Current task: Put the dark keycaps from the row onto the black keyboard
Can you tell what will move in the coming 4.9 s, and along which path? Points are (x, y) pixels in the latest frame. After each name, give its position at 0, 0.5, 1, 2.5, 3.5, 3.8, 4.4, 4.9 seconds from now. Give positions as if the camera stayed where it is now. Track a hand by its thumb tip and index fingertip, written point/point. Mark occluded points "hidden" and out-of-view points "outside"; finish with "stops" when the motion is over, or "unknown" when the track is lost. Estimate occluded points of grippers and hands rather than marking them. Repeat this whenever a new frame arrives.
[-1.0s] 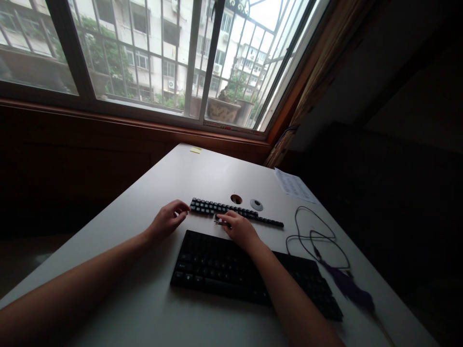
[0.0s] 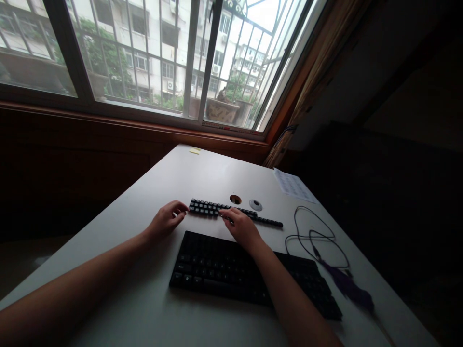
metal keycap puller: (227, 220) (273, 235) (260, 246) (236, 246) (240, 252) (241, 252) (252, 246) (240, 250)
left hand: (185, 213)/(188, 213) (188, 215)/(189, 215) (198, 241)/(201, 241) (197, 235)/(201, 237) (198, 237)/(201, 238) (198, 237)/(201, 238) (199, 236)/(202, 237) (203, 241)/(206, 239)
right hand: (226, 220)/(219, 213) (272, 227)/(265, 237) (243, 250)/(249, 250) (228, 256)/(228, 256) (228, 259)/(227, 258) (230, 256)/(229, 257) (237, 249)/(234, 248) (232, 250)/(230, 246)

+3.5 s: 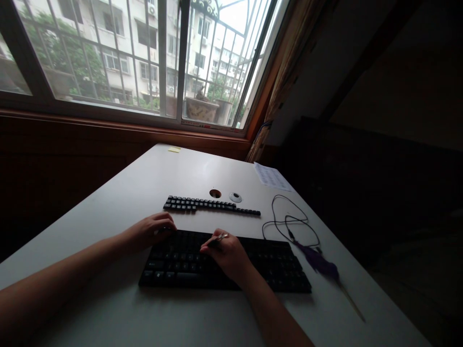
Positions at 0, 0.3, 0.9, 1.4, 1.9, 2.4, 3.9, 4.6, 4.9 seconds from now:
metal keycap puller: (214, 241) (215, 241) (224, 233) (212, 239) (203, 247) (200, 248) (200, 253) (207, 250) (205, 257)
dark keycap: hidden hidden hidden hidden hidden (180, 245) (172, 218) (178, 226) (181, 234)
left hand: (171, 232)/(175, 233) (171, 232)/(176, 233) (172, 230)/(175, 231) (176, 235)/(179, 233) (178, 238)/(185, 233) (176, 245)/(184, 231) (170, 215)/(167, 218) (175, 225)/(176, 223) (177, 234)/(180, 231)
right hand: (202, 250)/(202, 249) (204, 247)/(204, 248) (209, 238)/(207, 237) (203, 239)/(203, 236) (195, 250)/(193, 244) (192, 256)/(190, 248) (199, 258)/(190, 249) (208, 246)/(198, 242) (200, 248)/(193, 242)

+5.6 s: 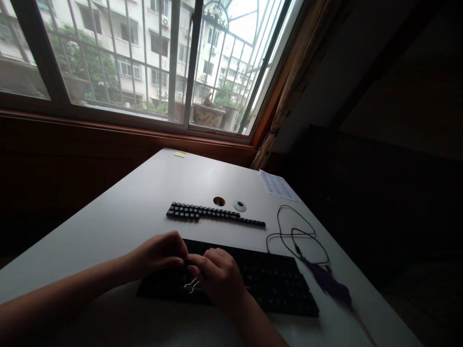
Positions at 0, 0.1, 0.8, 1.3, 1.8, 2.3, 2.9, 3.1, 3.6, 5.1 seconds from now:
metal keycap puller: (195, 282) (194, 283) (212, 263) (216, 224) (214, 223) (212, 222) (207, 227) (205, 226) (205, 227) (200, 225)
dark keycap: (186, 260) (185, 261) (205, 247) (211, 226) (205, 222) (204, 220) (201, 217) (201, 218) (201, 218) hidden
left hand: (181, 263)/(182, 255) (181, 264)/(180, 257) (175, 239)/(175, 241) (168, 237)/(171, 240) stops
right hand: (192, 266)/(190, 259) (192, 267)/(189, 261) (211, 252)/(207, 246) (214, 229)/(212, 224) (208, 224)/(206, 221) (213, 225)/(207, 220) (208, 230)/(202, 217) (206, 229)/(201, 216) (206, 230)/(201, 217) (204, 228)/(198, 214)

